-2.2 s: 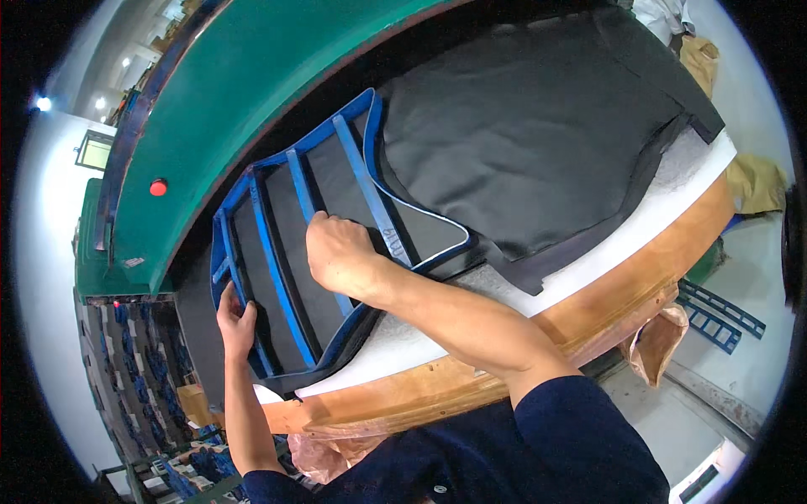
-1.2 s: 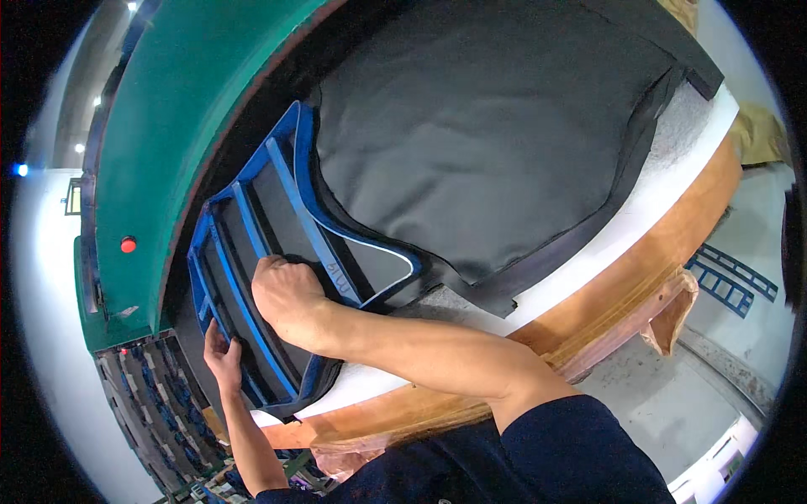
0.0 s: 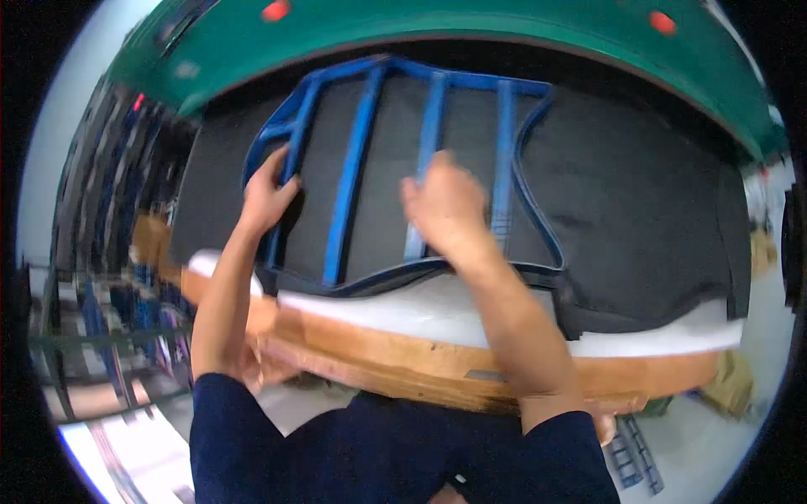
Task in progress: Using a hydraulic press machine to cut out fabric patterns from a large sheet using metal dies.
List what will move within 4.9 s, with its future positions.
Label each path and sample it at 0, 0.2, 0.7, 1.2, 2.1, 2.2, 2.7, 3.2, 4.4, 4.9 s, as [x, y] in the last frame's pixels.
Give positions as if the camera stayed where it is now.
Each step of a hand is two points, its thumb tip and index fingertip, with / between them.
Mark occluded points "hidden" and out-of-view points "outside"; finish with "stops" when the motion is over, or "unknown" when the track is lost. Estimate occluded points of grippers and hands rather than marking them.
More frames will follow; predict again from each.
large blue metal cutting die: [393, 174] [380, 180] [380, 169] [374, 164] [370, 172] [373, 169] [364, 164] [363, 166] [337, 104] [337, 104]
wooden sliding tray with white cutting board: [422, 363] [422, 363] [422, 363] [422, 363] [422, 363] [422, 363] [422, 363] [422, 363] [468, 349] [459, 311]
left hand: [289, 181]/[282, 148] [297, 177]/[287, 144] [307, 168]/[296, 140] [263, 182]/[263, 170] [258, 185]/[257, 171] [258, 184]/[256, 172] [248, 181]/[250, 170] [249, 180]/[251, 168] [288, 309]/[287, 301] [294, 276]/[296, 276]
right hand: [407, 182]/[432, 174] [416, 177]/[444, 168] [428, 166]/[458, 154] [436, 165]/[465, 147] [433, 167]/[462, 148] [429, 168]/[458, 152] [411, 165]/[441, 150] [409, 163]/[442, 146] [592, 387]/[591, 377] [615, 339]/[612, 331]

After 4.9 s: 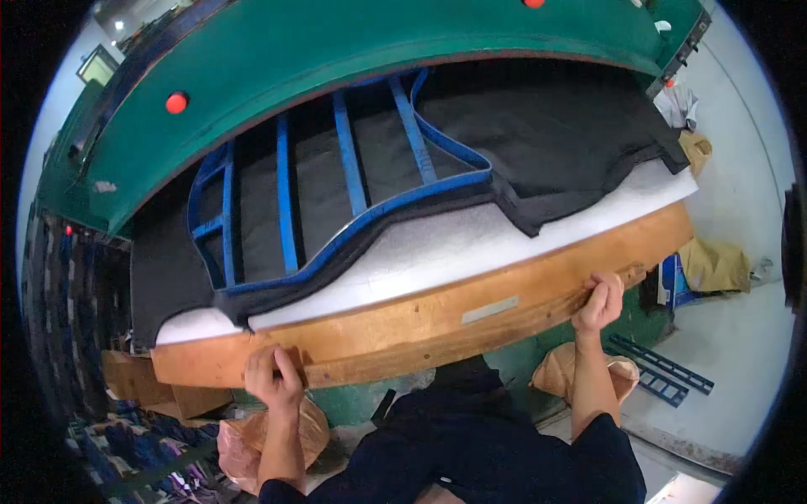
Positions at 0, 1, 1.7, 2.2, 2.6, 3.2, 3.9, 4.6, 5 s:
wooden sliding tray with white cutting board: [448, 321] [387, 218] [369, 211] [369, 211] [369, 211] [369, 211] [369, 211] [402, 192] [397, 177]
left hand: [274, 350]/[276, 349] [267, 245]/[264, 259] [181, 123]/[181, 135] [192, 126]/[190, 137] [197, 128]/[195, 139] [436, 220]/[431, 211] [451, 252]/[449, 225] [354, 214]/[339, 214] [351, 200]/[336, 208]
right hand: [599, 282]/[593, 277] [551, 194]/[551, 189] [581, 40]/[576, 48] [574, 45]/[576, 57] [572, 49]/[575, 62] [406, 172]/[407, 168] [437, 180]/[444, 189] [497, 165]/[503, 171] [491, 162]/[498, 164]

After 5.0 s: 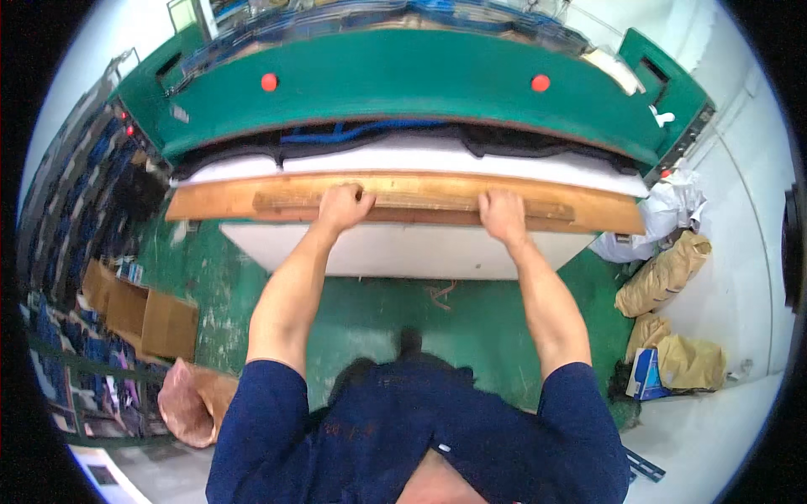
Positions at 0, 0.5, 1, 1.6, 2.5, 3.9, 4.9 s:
large blue metal cutting die: [353, 131] [353, 131] [353, 131] [327, 200] [340, 198] [379, 6] [388, 6]
wooden sliding tray with white cutting board: [410, 195] [395, 229] [377, 309] [421, 359] stops
left hand: [371, 198]/[358, 203] [367, 241]/[354, 235] [359, 325]/[355, 311] [302, 279]/[299, 273] [292, 271]/[285, 265] [320, 42]/[311, 41] [223, 45]/[220, 33]
right hand: [482, 198]/[488, 203] [487, 237]/[493, 238] [501, 301]/[509, 304] [391, 216]/[408, 206] [388, 213]/[400, 215] [428, 8]/[445, 15] [557, 2]/[569, 2]

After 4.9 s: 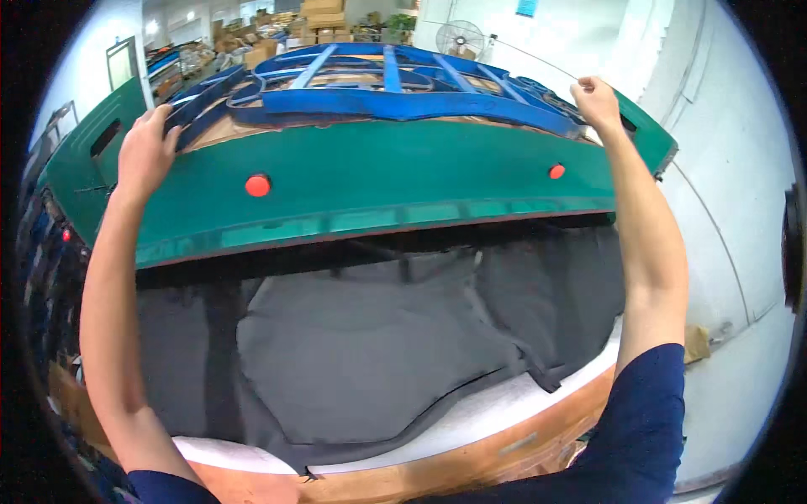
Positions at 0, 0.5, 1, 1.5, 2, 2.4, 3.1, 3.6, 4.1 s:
small dark metal cutting die: hidden [545, 115] [615, 148] [663, 279] [617, 253] stops
left hand: [171, 127]/[166, 107] [149, 122]/[150, 104] [165, 151]/[165, 122] [269, 338]/[270, 306] [396, 447]/[390, 429] [408, 449]/[388, 442] [387, 452]/[361, 448] [388, 452]/[361, 449] [404, 446]/[373, 444]
right hand: [573, 85]/[579, 82] [544, 119]/[549, 118] [616, 153]/[625, 147] [660, 292]/[666, 285] [621, 273]/[623, 266] [618, 275]/[620, 269] [618, 276]/[620, 269] [620, 275]/[621, 267] [630, 274]/[630, 258]

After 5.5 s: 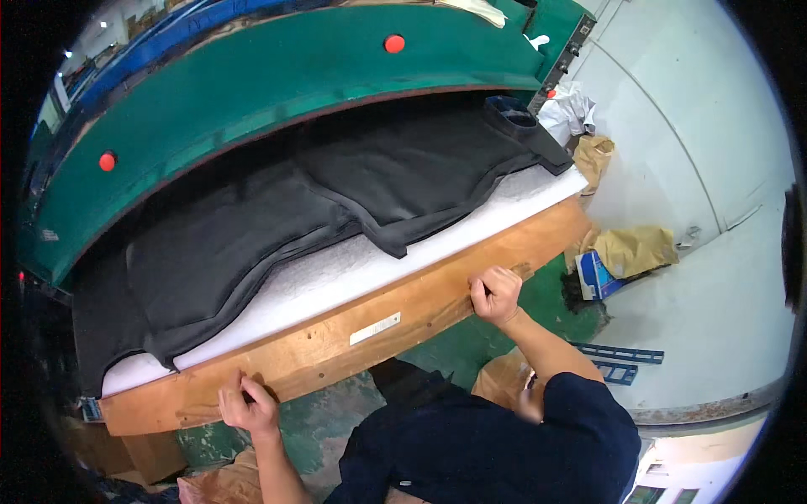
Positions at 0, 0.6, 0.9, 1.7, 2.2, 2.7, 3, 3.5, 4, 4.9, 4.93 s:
small dark metal cutting die: [509, 115] [509, 115] [509, 115] [509, 115] [509, 115] [521, 131] [538, 136] [541, 146] [541, 148] [522, 136] [520, 136]
wooden sliding tray with white cutting board: [359, 338] [347, 332] [340, 329] [337, 308] [360, 346] [382, 366] stops
left hand: [240, 380]/[236, 370] [242, 386]/[241, 378] [239, 385]/[238, 377] [249, 383]/[247, 386] [258, 403]/[258, 410] [255, 388]/[257, 395] [264, 386]/[265, 391] [253, 386]/[262, 397] [246, 387]/[251, 401] [246, 385]/[256, 396] [248, 384]/[257, 396]
right hand: [476, 280]/[479, 286] [462, 277]/[468, 283] [457, 278]/[465, 284] [455, 287]/[458, 283] [487, 280]/[483, 280] [536, 157]/[535, 147] [553, 167]/[554, 160] [556, 176]/[557, 169] [556, 180]/[556, 171] [542, 162]/[539, 157] [539, 162]/[537, 156]

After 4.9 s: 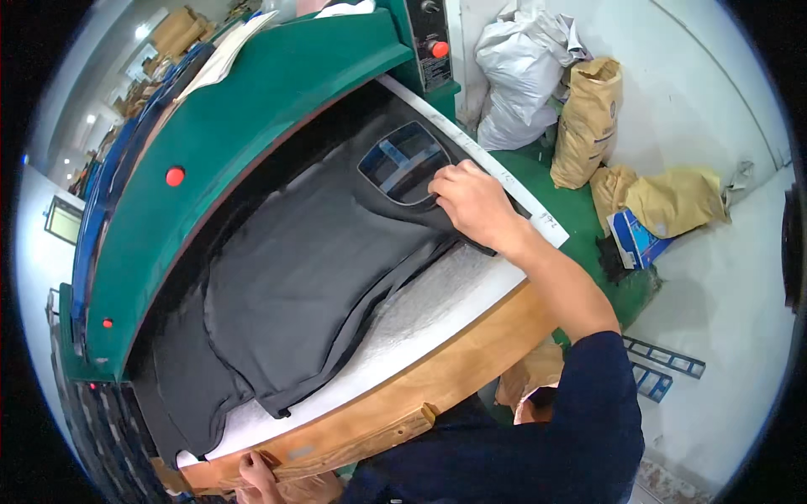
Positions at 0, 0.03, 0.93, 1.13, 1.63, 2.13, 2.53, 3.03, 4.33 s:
small dark metal cutting die: [405, 165] [402, 165] [393, 164] [383, 160] [383, 160] [383, 160] [383, 160] hidden hidden
wooden sliding tray with white cutting board: [347, 426] [347, 426] [347, 426] [347, 426] [328, 430] [323, 432] [301, 419] [297, 420] [214, 419]
left hand: [251, 451]/[259, 457] [251, 451]/[259, 456] [256, 450]/[261, 453] [263, 453]/[266, 455] [248, 465]/[247, 464] [245, 465]/[242, 461] [236, 456]/[237, 455] [247, 461]/[252, 465] [137, 362]/[132, 362]
right hand: [443, 198]/[436, 193] [440, 199]/[433, 192] [440, 205]/[430, 176] [407, 300]/[397, 278] [360, 422]/[363, 423] [363, 402]/[368, 406] [342, 388]/[348, 391] [338, 392]/[340, 392] [224, 203]/[237, 204]

